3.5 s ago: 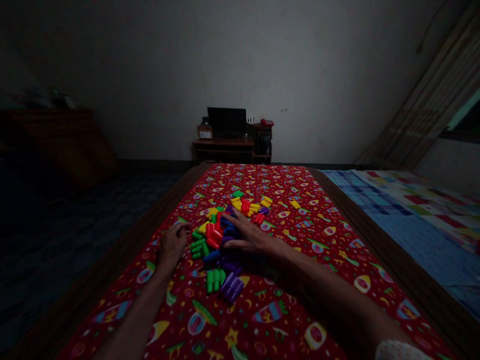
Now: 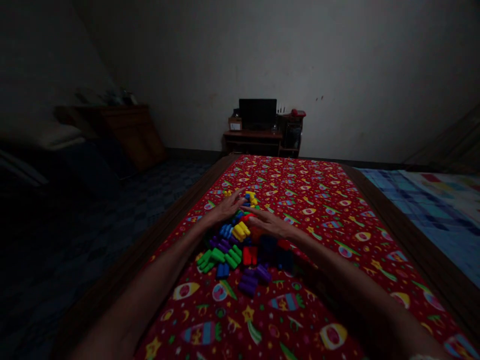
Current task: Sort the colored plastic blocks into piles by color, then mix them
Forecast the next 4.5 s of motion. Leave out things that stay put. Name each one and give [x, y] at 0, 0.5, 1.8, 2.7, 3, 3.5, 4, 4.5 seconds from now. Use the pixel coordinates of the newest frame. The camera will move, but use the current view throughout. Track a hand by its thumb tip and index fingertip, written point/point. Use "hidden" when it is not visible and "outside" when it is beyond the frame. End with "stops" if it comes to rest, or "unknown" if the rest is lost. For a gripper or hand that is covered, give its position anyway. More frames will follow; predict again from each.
pile of colored plastic blocks: [240, 242] [243, 238] [249, 222] [249, 214] [255, 212] [247, 215] [243, 217] [243, 217]
left hand: [246, 200]/[246, 191] [226, 262]/[223, 224] unknown
right hand: [248, 220]/[238, 209] [265, 279]/[256, 240] [280, 213]/[274, 203] [280, 211]/[272, 209] [277, 217]/[273, 207] [263, 216]/[263, 201] [345, 221]/[342, 216] [357, 227]/[352, 220]

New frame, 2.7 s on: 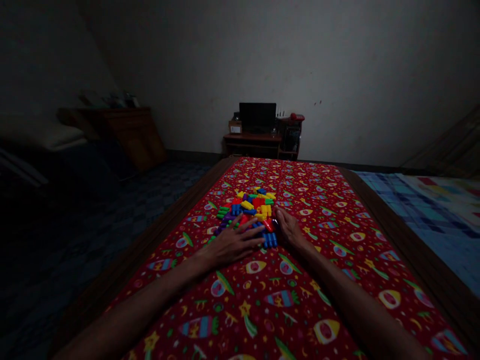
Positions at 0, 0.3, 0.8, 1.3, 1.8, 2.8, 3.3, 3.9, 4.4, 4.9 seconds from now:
pile of colored plastic blocks: [247, 214] [254, 213] [245, 215] [242, 218] [242, 218] [241, 221] [247, 221] [260, 226] [270, 230] [267, 228]
left hand: [253, 252]/[267, 244] [248, 229]/[255, 213] [239, 233]/[232, 210] [204, 213]/[204, 205] [201, 209]/[200, 201] [220, 186]/[226, 188] [243, 201]/[243, 197] [260, 188]/[264, 184] [294, 198]/[301, 200] [213, 244]/[215, 224]
right hand: [277, 211]/[270, 209] [275, 217]/[271, 207] [261, 216]/[261, 202] [341, 222]/[339, 217] [353, 228]/[348, 221] [354, 229]/[348, 222] [353, 226]/[352, 219] [353, 227]/[348, 221] [353, 225]/[350, 218] [353, 225]/[352, 218]

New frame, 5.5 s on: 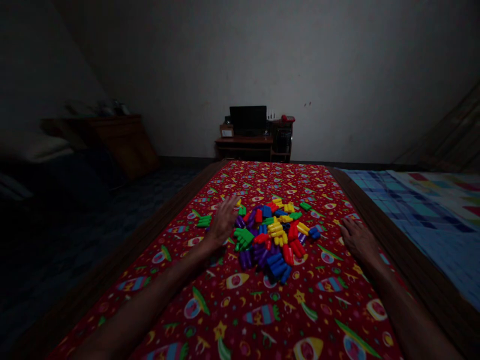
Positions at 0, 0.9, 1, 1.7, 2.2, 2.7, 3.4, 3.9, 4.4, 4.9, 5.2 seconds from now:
pile of colored plastic blocks: [269, 234] [278, 237] [281, 233] [279, 223] [275, 225] [275, 228] [275, 232] stops
yellow plastic block: hidden hidden hidden hidden hidden hidden [288, 196] [333, 195] [341, 198] stops
yellow plastic block: hidden hidden hidden hidden hidden hidden [290, 209] [290, 209] [290, 209] [297, 206] [305, 196]
yellow plastic block: hidden hidden hidden hidden [280, 229] [280, 233] [280, 240] stops
left hand: [235, 215]/[238, 200] [271, 209]/[277, 197] [284, 250]/[297, 234] [268, 256]/[277, 233] [272, 243]/[267, 213] [258, 197]/[263, 196] [247, 200]/[251, 202] stops
right hand: [343, 228]/[341, 221] [342, 227]/[340, 221] [341, 227]/[341, 220] [335, 219]/[331, 211] [293, 204]/[283, 205] [288, 190]/[282, 197] [288, 202]/[279, 194] [330, 199]/[331, 197] [298, 200]/[298, 203] [294, 204]/[298, 207] [306, 198]/[303, 194]

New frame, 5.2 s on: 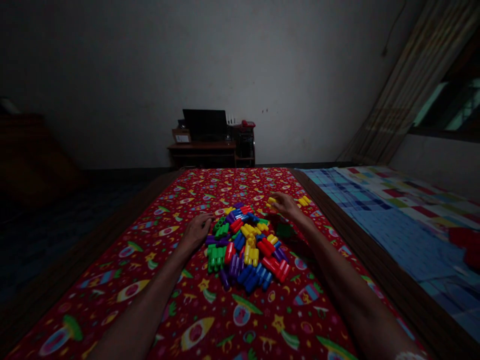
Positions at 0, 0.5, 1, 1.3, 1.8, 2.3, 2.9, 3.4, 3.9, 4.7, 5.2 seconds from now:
yellow plastic block: [272, 202] [298, 204] [299, 204] [299, 204] [299, 204] [299, 204] [299, 204] hidden hidden hidden hidden
yellow plastic block: [262, 227] [262, 227] [260, 225] [259, 224] [293, 196] [298, 200] [299, 198] hidden hidden hidden hidden
yellow plastic block: [250, 229] [250, 229] [250, 229] [250, 229] [250, 229] [250, 229] [252, 220] [303, 195] hidden hidden hidden
yellow plastic block: hidden hidden hidden hidden hidden hidden hidden [248, 230] [248, 230] [262, 202] [295, 201]
right hand: [273, 204]/[270, 201] [301, 198]/[301, 195] [259, 228]/[257, 229] [266, 229]/[256, 230] [298, 195]/[293, 194] [300, 197]/[292, 195] [252, 225]/[248, 221] [302, 196]/[304, 193] [284, 196]/[284, 199] [265, 206]/[260, 199] [298, 200]/[295, 200]

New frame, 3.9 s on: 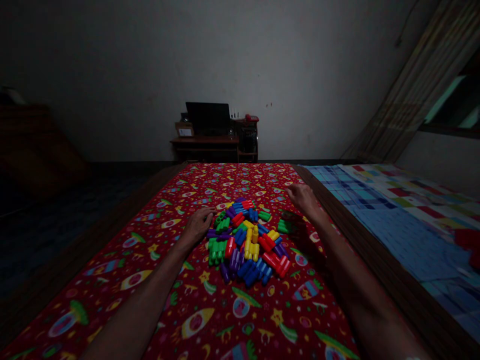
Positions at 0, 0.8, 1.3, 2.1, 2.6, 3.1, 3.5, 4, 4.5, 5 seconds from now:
yellow plastic block: [248, 225] [264, 198] [297, 197] [301, 197] hidden hidden hidden hidden hidden hidden
yellow plastic block: [273, 235] [273, 235] [273, 235] [272, 224] [301, 200] [307, 204] [314, 210] [313, 209] stops
yellow plastic block: hidden [251, 239] [251, 239] [251, 239] [251, 239] [251, 239] [253, 232] [300, 195] [302, 196] hidden
right hand: [286, 192]/[286, 196] [267, 202]/[262, 194] [300, 196]/[297, 196] [269, 221]/[259, 218] [307, 199]/[302, 194] [275, 201]/[272, 205] [250, 236]/[247, 234] [300, 196]/[302, 197] [315, 208]/[315, 209] [297, 194]/[297, 198]

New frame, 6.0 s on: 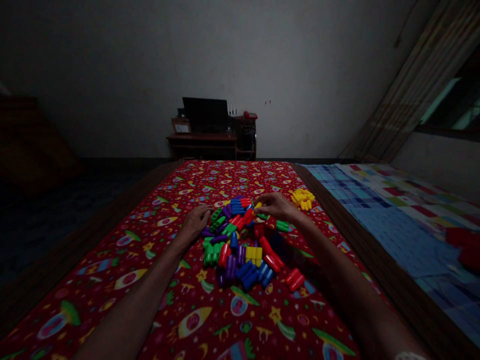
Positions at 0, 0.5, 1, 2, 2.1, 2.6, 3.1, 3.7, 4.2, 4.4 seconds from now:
yellow plastic block: [259, 207] [306, 191] hidden hidden hidden hidden hidden hidden hidden hidden
yellow plastic block: hidden hidden [248, 208] [298, 190] stops
yellow plastic block: hidden hidden hidden hidden hidden hidden [242, 229] [238, 229] [240, 233] [257, 210]
left hand: [210, 212]/[215, 212] [211, 212]/[215, 213] [241, 218]/[244, 214] [210, 202]/[216, 204] [204, 202]/[210, 204] [203, 207]/[209, 210] stops
right hand: [254, 211]/[254, 209] [309, 187]/[307, 186] [249, 209]/[247, 208] [301, 187]/[300, 188] [295, 185]/[294, 187] [232, 242]/[231, 243] [241, 235]/[238, 229] [248, 235]/[240, 229] [245, 235]/[242, 229] [261, 209]/[260, 209]

